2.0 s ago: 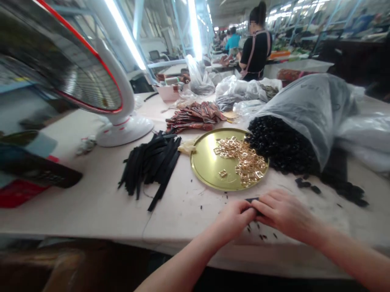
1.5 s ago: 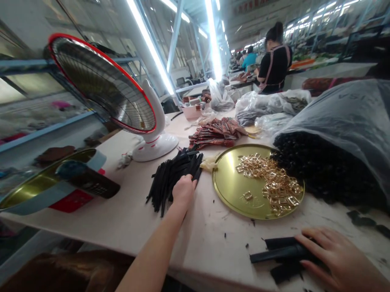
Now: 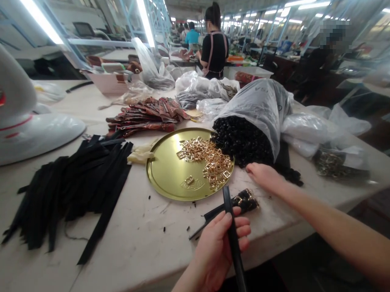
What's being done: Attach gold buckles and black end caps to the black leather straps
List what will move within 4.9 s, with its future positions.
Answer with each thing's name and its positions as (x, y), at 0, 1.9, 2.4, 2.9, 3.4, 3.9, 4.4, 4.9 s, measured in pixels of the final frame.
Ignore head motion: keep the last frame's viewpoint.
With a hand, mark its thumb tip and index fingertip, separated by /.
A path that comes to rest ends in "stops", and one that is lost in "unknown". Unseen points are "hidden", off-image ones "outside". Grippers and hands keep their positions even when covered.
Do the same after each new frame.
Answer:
black leather strap: (233, 237) hidden hidden (220, 217) (196, 217) (219, 228) (241, 234) (230, 245)
gold buckle: hidden hidden hidden hidden (225, 173) (238, 212) (254, 232) (248, 242)

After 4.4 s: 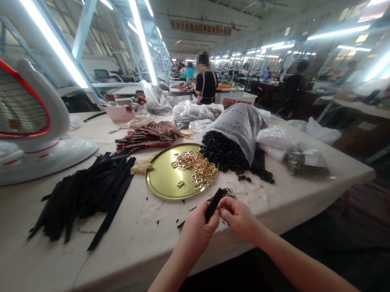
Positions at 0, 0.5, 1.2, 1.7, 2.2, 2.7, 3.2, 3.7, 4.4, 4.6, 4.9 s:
black leather strap: (210, 211) (202, 219) (215, 205) (213, 212) (218, 214) (217, 212) (220, 215) (221, 219) (219, 222) (220, 213) (215, 205)
gold buckle: (220, 209) (215, 216) (220, 190) (216, 205) (218, 218) (215, 215) (217, 218) (216, 219) (214, 213) (214, 212) hidden
left hand: (219, 213)/(218, 214) (218, 211)/(217, 219) (215, 204)/(219, 213) (215, 217)/(219, 214) (220, 221)/(219, 228) (220, 218)/(222, 228) (223, 220)/(223, 230) (222, 224)/(221, 235) (219, 217)/(218, 227) (221, 217)/(218, 222) (220, 209)/(219, 217)
right hand: (221, 214)/(220, 216) (225, 221)/(219, 220) (224, 192)/(226, 194) (220, 210)/(220, 206) (221, 221)/(222, 222) (222, 209)/(223, 219) (219, 214)/(222, 217) (223, 220)/(223, 223) (225, 225)/(218, 217) (226, 213)/(221, 217) (243, 186)/(239, 188)

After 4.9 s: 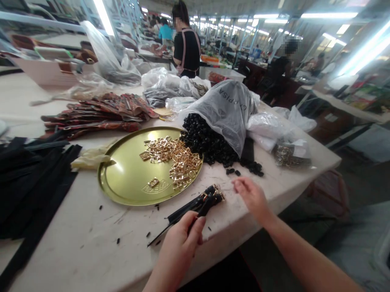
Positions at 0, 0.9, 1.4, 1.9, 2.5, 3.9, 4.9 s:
black leather strap: (200, 214) (209, 226) (207, 236) (202, 234) (207, 247) (208, 278) outside
gold buckle: hidden hidden (206, 240) (199, 228) (206, 237) hidden hidden
small black end cap: (235, 184) (224, 214) (211, 235) (203, 233) (210, 244) (209, 277) (208, 277)
left hand: (207, 220)/(205, 230) (215, 242)/(214, 247) (210, 246)/(212, 249) (202, 232)/(197, 235) (206, 242)/(202, 245) outside/(206, 291) (205, 283)/(205, 282)
right hand: (234, 187)/(230, 188) (226, 222)/(227, 213) (213, 243)/(215, 232) (202, 245)/(199, 229) (211, 260)/(207, 237) (213, 271)/(213, 264) (215, 273)/(210, 276)

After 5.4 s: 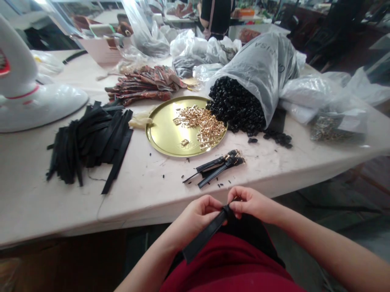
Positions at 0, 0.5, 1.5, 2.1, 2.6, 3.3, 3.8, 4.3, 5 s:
black leather strap: (207, 233) (198, 197) (204, 203) (217, 198) (218, 153) (198, 159) stops
black leather strap: hidden hidden hidden hidden hidden (112, 146) (175, 191) (219, 177) (220, 166)
gold buckle: (230, 204) (225, 193) hidden hidden hidden hidden hidden hidden hidden
small black end cap: (227, 210) (221, 195) (229, 201) (221, 197) hidden hidden hidden hidden hidden
small black end cap: hidden hidden hidden hidden hidden hidden (247, 137) (239, 144) (233, 153)
left hand: (223, 213)/(222, 212) (220, 199)/(219, 195) (210, 208)/(215, 195) (218, 202)/(220, 203) (219, 159)/(217, 163) (117, 159)/(113, 160) (174, 165)/(171, 169) (223, 166)/(224, 164) (221, 172)/(224, 171)
right hand: (230, 208)/(230, 205) (225, 193)/(226, 194) (237, 201)/(231, 198) (227, 197)/(221, 193) (222, 154)/(221, 153) (233, 142)/(232, 138) (246, 143)/(244, 142) (241, 142)/(242, 146) (234, 155)/(231, 153)

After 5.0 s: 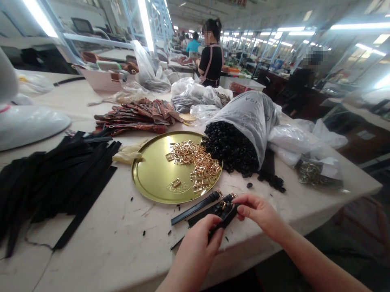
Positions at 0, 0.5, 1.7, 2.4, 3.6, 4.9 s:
black leather strap: (222, 223) (221, 231) (195, 213) (219, 221) (220, 222) (228, 231)
gold buckle: hidden hidden (214, 170) (220, 213) (222, 217) (223, 228)
small black end cap: (235, 205) (225, 226) hidden hidden hidden hidden
left hand: (223, 232)/(226, 228) (224, 242)/(230, 238) (202, 206)/(203, 211) (223, 230)/(227, 227) (224, 227)/(223, 235) (231, 235)/(224, 231)
right hand: (237, 210)/(233, 204) (228, 231)/(227, 222) (215, 173)/(214, 168) (226, 217)/(224, 214) (228, 216)/(224, 223) (240, 240)/(230, 244)

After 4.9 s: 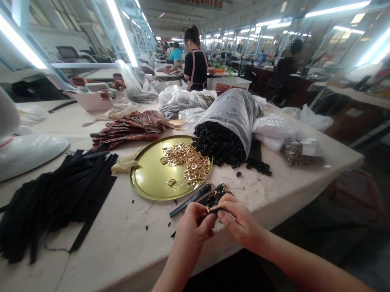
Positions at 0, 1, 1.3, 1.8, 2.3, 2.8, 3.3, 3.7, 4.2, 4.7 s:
black leather strap: (212, 211) (206, 206) (208, 212) (213, 222) (206, 211) (207, 253) (219, 253) (247, 247) (257, 234) (258, 233)
gold buckle: (208, 209) (206, 200) (209, 206) (207, 210) (205, 215) (202, 244) (231, 238) (269, 248) (275, 234) hidden
small black end cap: hidden (219, 194) (217, 203) (219, 216) hidden hidden hidden hidden hidden hidden
left hand: (216, 214)/(212, 213) (211, 207)/(211, 209) (212, 218)/(214, 220) (213, 228)/(213, 237) (206, 220)/(206, 202) (208, 249)/(202, 228) (221, 258)/(217, 253) (252, 258)/(249, 246) (258, 236)/(256, 236) (258, 241)/(256, 242)
right hand: (220, 215)/(213, 220) (220, 199)/(223, 198) (221, 207)/(223, 204) (222, 218)/(221, 210) (208, 216)/(208, 209) (207, 268)/(205, 245) (220, 254)/(230, 246) (250, 247)/(250, 242) (264, 233)/(262, 235) (265, 237)/(253, 232)

